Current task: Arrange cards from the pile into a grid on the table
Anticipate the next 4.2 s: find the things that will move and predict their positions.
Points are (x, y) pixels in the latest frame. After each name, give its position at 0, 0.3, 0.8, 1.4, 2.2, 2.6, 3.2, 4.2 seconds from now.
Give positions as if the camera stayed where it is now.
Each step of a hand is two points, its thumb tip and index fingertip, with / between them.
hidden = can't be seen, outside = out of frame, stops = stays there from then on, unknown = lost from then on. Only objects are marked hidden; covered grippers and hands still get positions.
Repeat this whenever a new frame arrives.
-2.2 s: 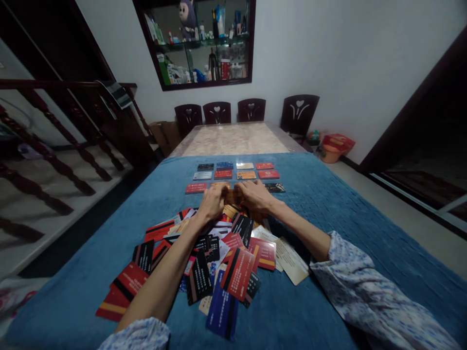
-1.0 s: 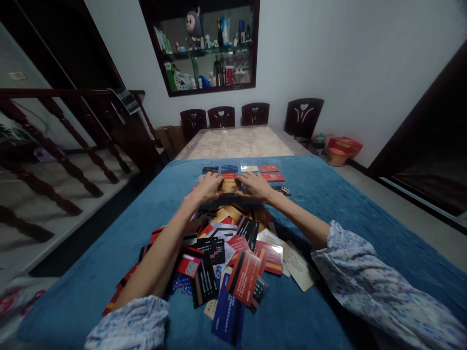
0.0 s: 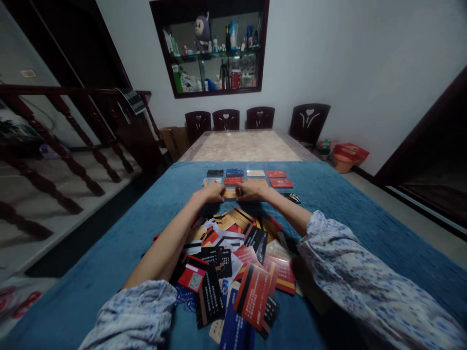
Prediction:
black card with white text: (256, 239) (256, 239) (256, 239) (256, 239) (256, 239) (259, 236) (258, 232) (251, 214)
left hand: (221, 202)/(221, 199) (221, 201)/(222, 198) (220, 200)/(224, 195) (240, 224)/(234, 221) (256, 228)/(254, 228) (259, 237)/(253, 233) (257, 243)/(255, 232) unknown
right hand: (239, 201)/(239, 196) (240, 201)/(238, 197) (240, 199)/(239, 191) (253, 221)/(253, 218) (269, 233)/(259, 224) (271, 231)/(257, 226) (272, 234)/(258, 226) (264, 211)/(254, 205)

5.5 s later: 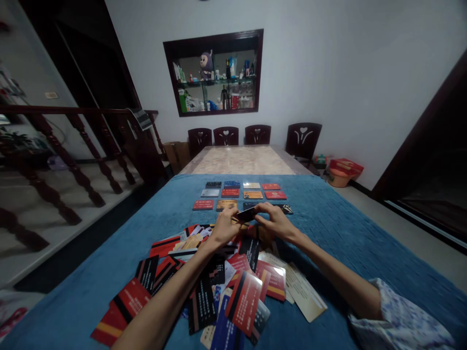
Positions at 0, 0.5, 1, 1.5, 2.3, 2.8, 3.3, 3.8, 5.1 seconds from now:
black card with white text: (247, 215) (248, 218) (246, 221) (245, 220) (248, 215) (238, 205) (222, 189) (216, 182) (214, 184)
left hand: (238, 222)/(241, 221) (234, 218)/(241, 210) (232, 222)/(242, 217) (232, 224)/(238, 215) (234, 223)/(242, 209) (227, 215)/(233, 204) (213, 197)/(218, 189) (208, 188)/(212, 183) (208, 190)/(211, 187)
right hand: (256, 216)/(253, 216) (255, 216)/(249, 214) (256, 221)/(249, 213) (257, 226)/(247, 212) (258, 224)/(250, 207) (247, 215)/(244, 203) (228, 197)/(229, 189) (222, 188)/(222, 182) (220, 189)/(219, 186)

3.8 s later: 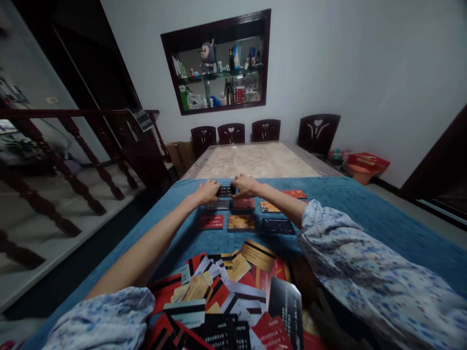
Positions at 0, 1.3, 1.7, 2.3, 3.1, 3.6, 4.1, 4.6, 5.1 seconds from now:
right hand: (233, 198)/(233, 190) (230, 198)/(228, 192) (230, 197)/(227, 189) (236, 206)/(233, 205) (270, 243)/(266, 242) (267, 266)/(265, 254) (263, 272)/(262, 253) (266, 268)/(262, 252) (271, 254)/(268, 254)

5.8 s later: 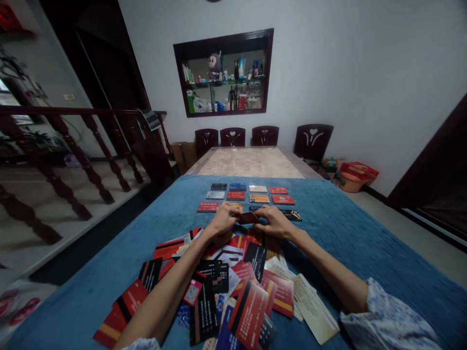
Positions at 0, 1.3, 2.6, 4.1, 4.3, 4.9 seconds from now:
gold card with dark stripe: (247, 218) (248, 220) (247, 215) (232, 207) stops
left hand: (238, 219)/(243, 218) (237, 223)/(247, 216) (237, 222)/(244, 208) (223, 213)/(227, 212) (222, 213)/(227, 213) unknown
right hand: (254, 226)/(251, 223) (253, 219)/(250, 217) (257, 222)/(251, 208) (242, 214)/(240, 210) stops

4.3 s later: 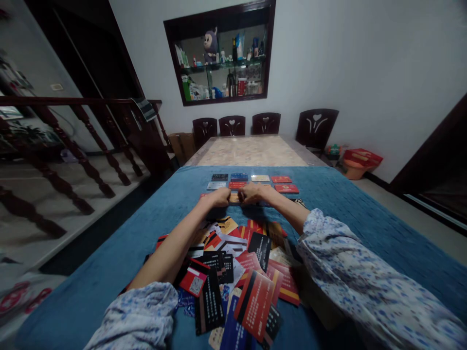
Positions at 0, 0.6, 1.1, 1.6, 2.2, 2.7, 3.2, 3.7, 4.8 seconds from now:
black card with magnetic stripe: (260, 248) (260, 248) (260, 248) (260, 248) (260, 248) (260, 248) (260, 248) (264, 239) (269, 233)
right hand: (245, 206)/(242, 201) (244, 205)/(242, 201) (244, 205)/(243, 201) (252, 203)/(247, 191) (264, 224)/(266, 220) (275, 228)/(267, 228) (274, 239)/(262, 233) (275, 241)/(260, 229) (275, 238)/(267, 227)

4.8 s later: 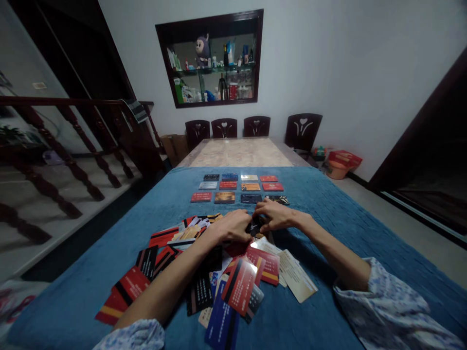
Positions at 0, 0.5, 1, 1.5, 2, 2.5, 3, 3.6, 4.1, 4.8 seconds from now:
black card with magnetic stripe: (255, 227) (254, 223) (249, 216) (249, 214) (252, 206) (253, 207) (250, 210) (248, 209) (248, 208) (247, 203)
left hand: (251, 239)/(251, 230) (242, 227)/(242, 231) (234, 217)/(238, 223) (235, 215)/(241, 221) (235, 215)/(240, 220) (239, 207)/(247, 203) (237, 215)/(248, 207) (234, 211)/(242, 207) (233, 212)/(242, 205) (232, 208)/(241, 201)
right hand: (261, 231)/(254, 222) (262, 227)/(254, 223) (262, 217)/(258, 218) (261, 215)/(259, 216) (258, 200)/(255, 200) (252, 204)/(250, 205) (254, 207)/(250, 205) (257, 208)/(251, 205) (258, 210)/(250, 203) (256, 210)/(247, 196)

